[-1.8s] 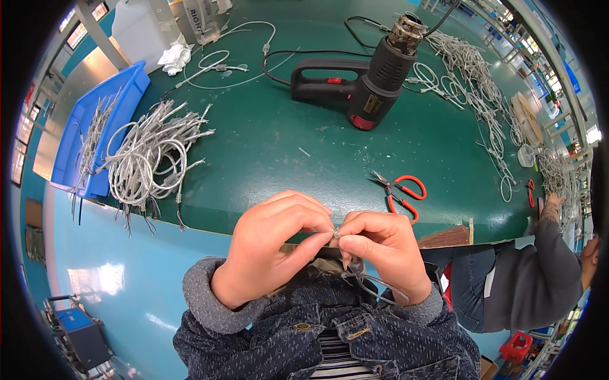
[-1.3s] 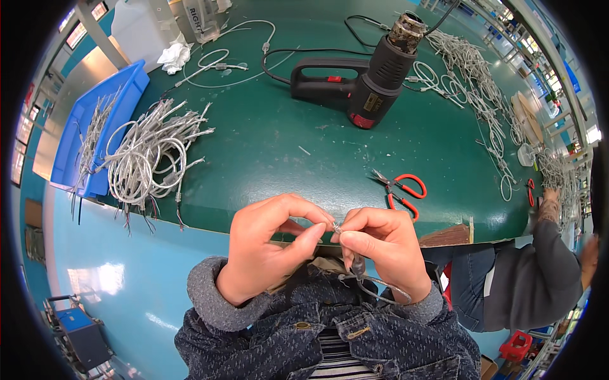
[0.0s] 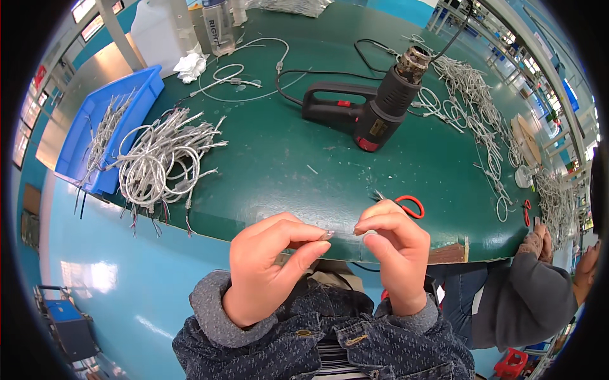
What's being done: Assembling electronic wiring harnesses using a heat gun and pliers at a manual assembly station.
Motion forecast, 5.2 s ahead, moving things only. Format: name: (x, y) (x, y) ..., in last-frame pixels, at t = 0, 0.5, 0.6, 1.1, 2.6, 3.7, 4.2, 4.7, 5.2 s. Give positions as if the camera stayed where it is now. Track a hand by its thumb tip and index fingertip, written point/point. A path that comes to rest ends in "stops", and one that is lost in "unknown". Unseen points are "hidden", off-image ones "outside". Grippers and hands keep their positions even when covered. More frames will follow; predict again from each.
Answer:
looped grey cable harness: (322, 237) (334, 242) (334, 242) (335, 242) (326, 237) (329, 244) (320, 246) (318, 245) (259, 233)
left hand: (313, 242)/(318, 234) (327, 249)/(326, 240) (329, 249)/(328, 240) (331, 250)/(328, 240) (323, 243)/(324, 237) (322, 251)/(322, 243) (321, 257)/(318, 246) (316, 252)/(314, 243) (260, 244)/(263, 241)
right hand: (359, 230)/(359, 220) (342, 244)/(348, 237) (341, 243)/(348, 236) (343, 239)/(348, 236) (349, 225)/(359, 227) (337, 242)/(345, 236) (344, 242)/(347, 242) (344, 229)/(344, 227) (316, 169)/(319, 162)

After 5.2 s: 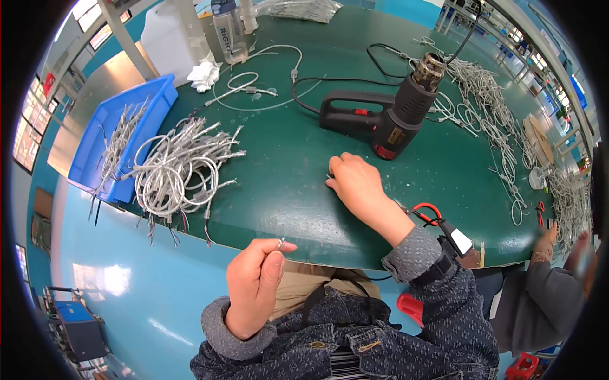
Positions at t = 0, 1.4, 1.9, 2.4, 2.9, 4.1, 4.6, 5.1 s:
red-handled scissors: (422, 215) (422, 215) (422, 215) (420, 222) (429, 217) (342, 259) stops
looped grey cable harness: (280, 245) (283, 245) (296, 256) (283, 270) (286, 273) (287, 264) stops
small clear heat-shrink tube: (329, 176) (311, 240) (314, 238) (316, 235) (323, 232) (320, 235) stops
left hand: (280, 256)/(284, 253) (301, 249)/(300, 241) (319, 251)/(317, 245) (305, 237)/(310, 234) (310, 240)/(318, 234) (312, 244)/(316, 236) (313, 241)/(317, 236) (311, 242)/(314, 239)
right hand: (334, 179)/(337, 172) (320, 236)/(321, 234) (373, 231)/(370, 218) (435, 230)/(426, 203) (441, 219)/(435, 198) (331, 265)/(331, 230) (330, 264)/(331, 229) (329, 266)/(328, 233)

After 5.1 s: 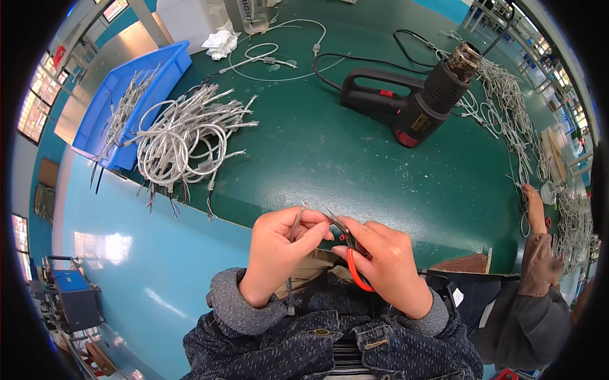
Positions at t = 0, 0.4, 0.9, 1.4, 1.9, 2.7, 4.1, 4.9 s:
red-handled scissors: (352, 247) (351, 241) (356, 230) (362, 221) (363, 229) (401, 187) stops
looped grey cable harness: (292, 247) (293, 243) (300, 227) (296, 214) (306, 206) (289, 222) (339, 215) (347, 215)
left hand: (323, 224)/(326, 222) (327, 217)/(329, 215) (333, 205)/(334, 200) (329, 193)/(328, 184) (339, 204)/(340, 194) (324, 206)/(322, 211) (334, 215)/(339, 232) (339, 218)/(349, 235)
right hand: (339, 252)/(342, 216) (339, 244)/(344, 215) (345, 232)/(352, 209) (352, 225)/(359, 201) (355, 230)/(358, 205) (378, 209)/(377, 188) (359, 206)/(352, 206) (358, 211)/(354, 206)

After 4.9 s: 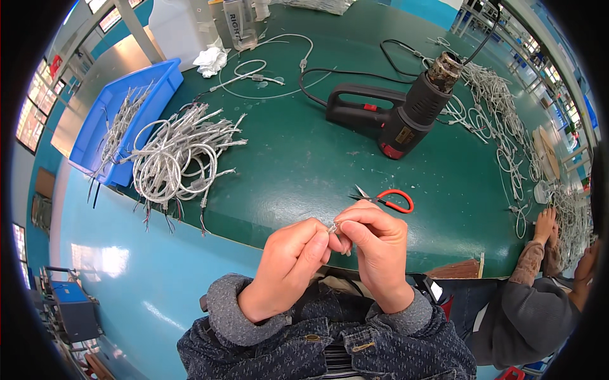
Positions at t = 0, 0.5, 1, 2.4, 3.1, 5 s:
looped grey cable harness: (330, 230) (333, 229) (334, 229) (333, 235) (329, 235) (394, 49)
small clear heat-shrink tube: hidden hidden hidden (350, 234) (334, 234) (426, 63)
right hand: (341, 225)/(337, 221) (344, 227)/(340, 224) (344, 226)/(339, 223) (354, 241)/(353, 228) (348, 248)/(340, 237) unknown

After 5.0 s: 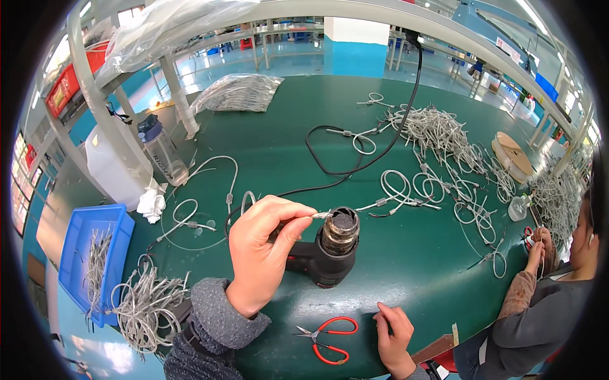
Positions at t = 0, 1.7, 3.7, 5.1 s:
looped grey cable harness: (281, 215) hidden hidden (206, 347)
small clear heat-shrink tube: (322, 215) hidden hidden (236, 340)

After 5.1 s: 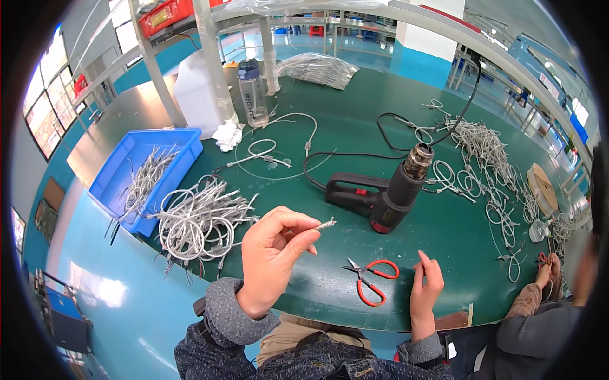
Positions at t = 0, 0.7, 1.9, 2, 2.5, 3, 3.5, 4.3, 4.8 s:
looped grey cable harness: (290, 231) (175, 207) hidden hidden hidden hidden hidden hidden hidden
looped grey cable harness: hidden hidden hidden hidden hidden (473, 156) (486, 256) (311, 329) (321, 340)
left hand: (317, 233)/(315, 224) (201, 192)/(199, 184) (330, 307)/(334, 294) (327, 309)/(331, 296) (321, 305)/(324, 291) (317, 309)/(321, 294) (353, 327)/(364, 309) (323, 307)/(336, 307) (331, 310)/(336, 309)
right hand: (422, 266)/(420, 253) (418, 265)/(417, 251) (435, 187)/(433, 183) (434, 180)/(433, 177) (454, 175)/(452, 168) (476, 163)/(473, 151) (501, 266)/(513, 245) (362, 338)/(358, 328) (327, 321)/(319, 319)

